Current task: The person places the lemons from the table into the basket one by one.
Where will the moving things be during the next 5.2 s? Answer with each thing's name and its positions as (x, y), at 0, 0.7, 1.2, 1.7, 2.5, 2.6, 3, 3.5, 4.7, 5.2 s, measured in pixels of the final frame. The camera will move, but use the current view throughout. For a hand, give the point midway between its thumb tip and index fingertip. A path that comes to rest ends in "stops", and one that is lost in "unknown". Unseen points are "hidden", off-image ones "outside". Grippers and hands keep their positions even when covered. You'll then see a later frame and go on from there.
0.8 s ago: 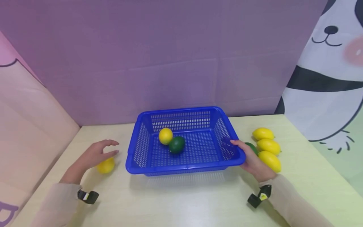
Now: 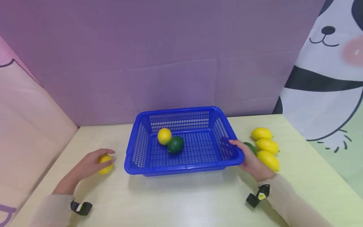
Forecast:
yellow lemon: (105, 165) (105, 165) (104, 165) (103, 166) (103, 157) (105, 155) (104, 147) (117, 136) (150, 117) (160, 118)
left hand: (116, 156) (115, 161) (114, 163) (114, 164) (114, 157) (115, 155) (116, 146) (127, 136) (160, 118) (170, 120)

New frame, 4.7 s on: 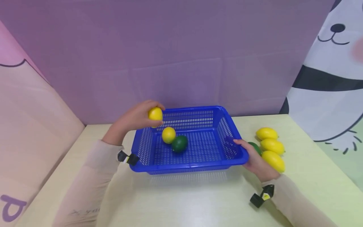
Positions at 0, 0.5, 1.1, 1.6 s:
yellow lemon: (155, 116) (165, 117) (175, 118) (182, 119)
left hand: (164, 117) (174, 119) (184, 120) (191, 121)

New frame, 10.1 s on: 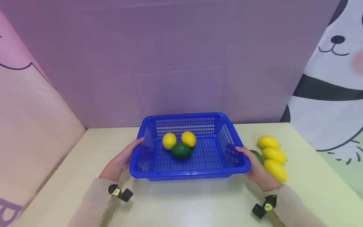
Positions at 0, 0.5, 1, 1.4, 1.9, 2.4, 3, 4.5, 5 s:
dark green lemon: (256, 158) (256, 158) (256, 158) (256, 158) (256, 158) (256, 158) (251, 159) (254, 138) (250, 127)
right hand: (233, 145) (235, 146) (239, 141) (252, 132) (251, 146) (248, 154) (245, 161) (249, 138) (246, 127)

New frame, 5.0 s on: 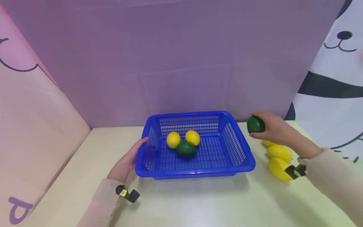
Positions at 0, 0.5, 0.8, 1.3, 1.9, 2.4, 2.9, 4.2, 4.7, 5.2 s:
dark green lemon: (256, 125) (244, 123) (234, 121) (218, 119) (211, 119) (207, 124) (208, 129) (212, 138) stops
right hand: (251, 126) (240, 122) (229, 121) (215, 118) (207, 119) (203, 124) (205, 129) (207, 136) (207, 135) (207, 132)

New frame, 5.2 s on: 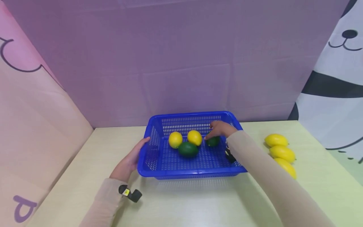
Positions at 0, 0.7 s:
right hand: (208, 133) (212, 120)

